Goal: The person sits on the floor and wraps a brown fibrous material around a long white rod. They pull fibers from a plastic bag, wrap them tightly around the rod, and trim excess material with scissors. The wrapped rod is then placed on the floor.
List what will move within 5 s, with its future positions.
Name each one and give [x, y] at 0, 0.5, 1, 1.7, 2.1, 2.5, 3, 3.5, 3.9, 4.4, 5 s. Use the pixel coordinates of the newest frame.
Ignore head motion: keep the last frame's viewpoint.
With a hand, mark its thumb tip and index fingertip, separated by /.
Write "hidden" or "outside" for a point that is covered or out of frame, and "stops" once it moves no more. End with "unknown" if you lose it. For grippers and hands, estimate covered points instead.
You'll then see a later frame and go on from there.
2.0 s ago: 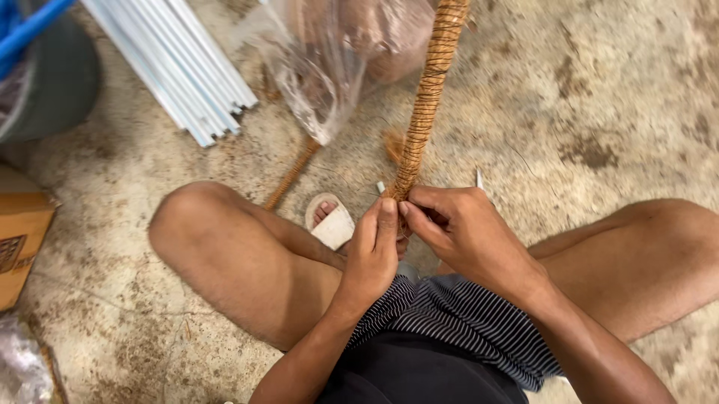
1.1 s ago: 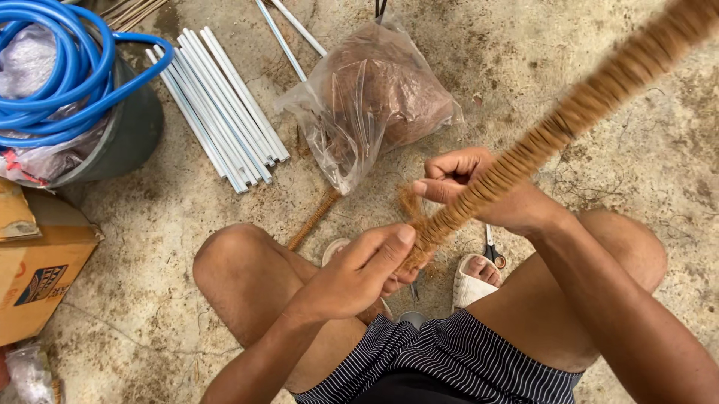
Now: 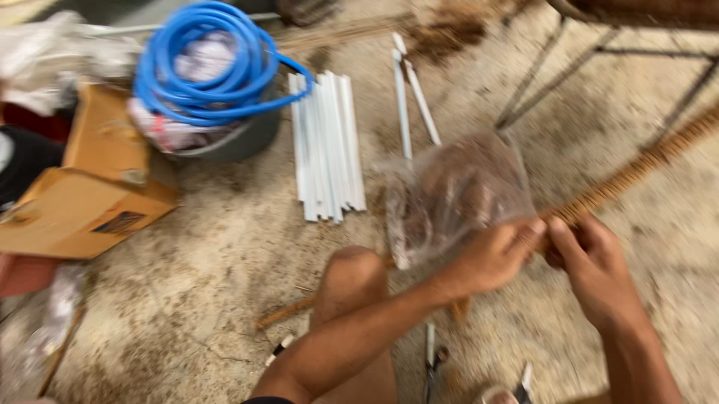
fiber-wrapped white rod: [624, 180] [586, 173] [567, 168] [562, 169] [560, 166] [564, 172] [576, 173] [653, 200] [613, 211] [550, 206] [459, 167]
tuft of brown fiber: hidden hidden hidden hidden hidden hidden hidden [509, 206] [464, 268] [457, 281] [457, 281]
left hand: [531, 229]/[538, 236] [535, 216]/[546, 229] [533, 211]/[539, 222] [530, 207]/[546, 214] [541, 214]/[543, 210] [540, 218]/[540, 216] [537, 220]/[535, 200] [534, 205]/[536, 209] [476, 259]/[467, 268] [501, 230]/[504, 229] [471, 202]/[473, 188]
right hand: [556, 222]/[555, 244] [562, 215]/[544, 221] [548, 229]/[542, 240] [545, 224]/[548, 239] [547, 223]/[548, 241] [547, 222]/[544, 240] [570, 220]/[555, 231] [636, 201]/[605, 224] [611, 208]/[597, 232] [536, 218]/[530, 245] [613, 313]/[636, 332]

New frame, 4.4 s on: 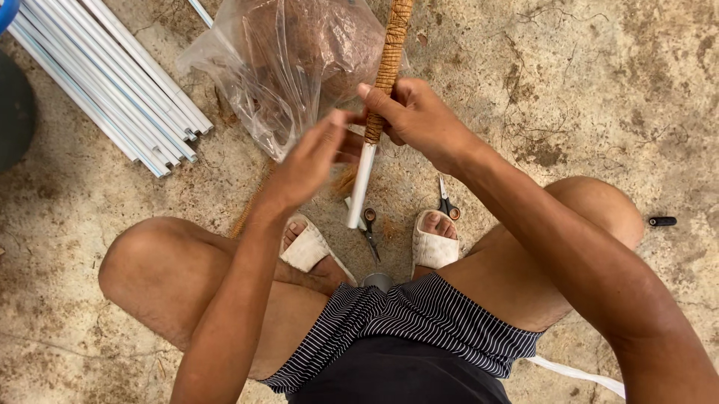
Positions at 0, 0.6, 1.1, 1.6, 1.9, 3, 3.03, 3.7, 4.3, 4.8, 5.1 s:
fiber-wrapped white rod: [390, 62] [272, 69] [367, 63] outside [596, 40] [463, 103] stops
fiber-wrapped white rod: [243, 219] [243, 219] [243, 219] [243, 219] [243, 219] [193, 236] [183, 238] [187, 197] [349, 102] [351, 122] [324, 138]
left hand: [343, 125]/[350, 119] [283, 116]/[280, 94] [352, 144]/[343, 106] [166, 195]/[162, 162] [150, 226]/[153, 217] [235, 228]/[243, 216] [231, 227]/[241, 214] [189, 205]/[194, 184] unknown
right hand: [365, 93]/[377, 125] [486, 134]/[508, 140] [373, 79]/[339, 98] outside [587, 73]/[582, 90] [353, 186]/[331, 139] [348, 181]/[327, 133] [393, 145]/[389, 142] [374, 117]/[380, 110] [402, 143]/[405, 135] [370, 149]/[369, 140]

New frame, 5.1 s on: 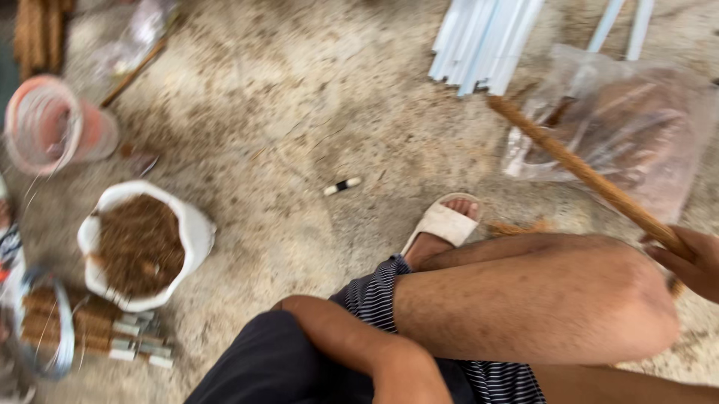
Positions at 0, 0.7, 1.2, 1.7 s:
fiber-wrapped white rod: [612, 193] [695, 209] [669, 220] outside
left hand: [464, 244]/[463, 240] [651, 384]/[655, 392] [629, 322]/[638, 328] outside
right hand: [635, 249]/[640, 243] [714, 285]/[717, 283] [680, 284]/[683, 277] outside

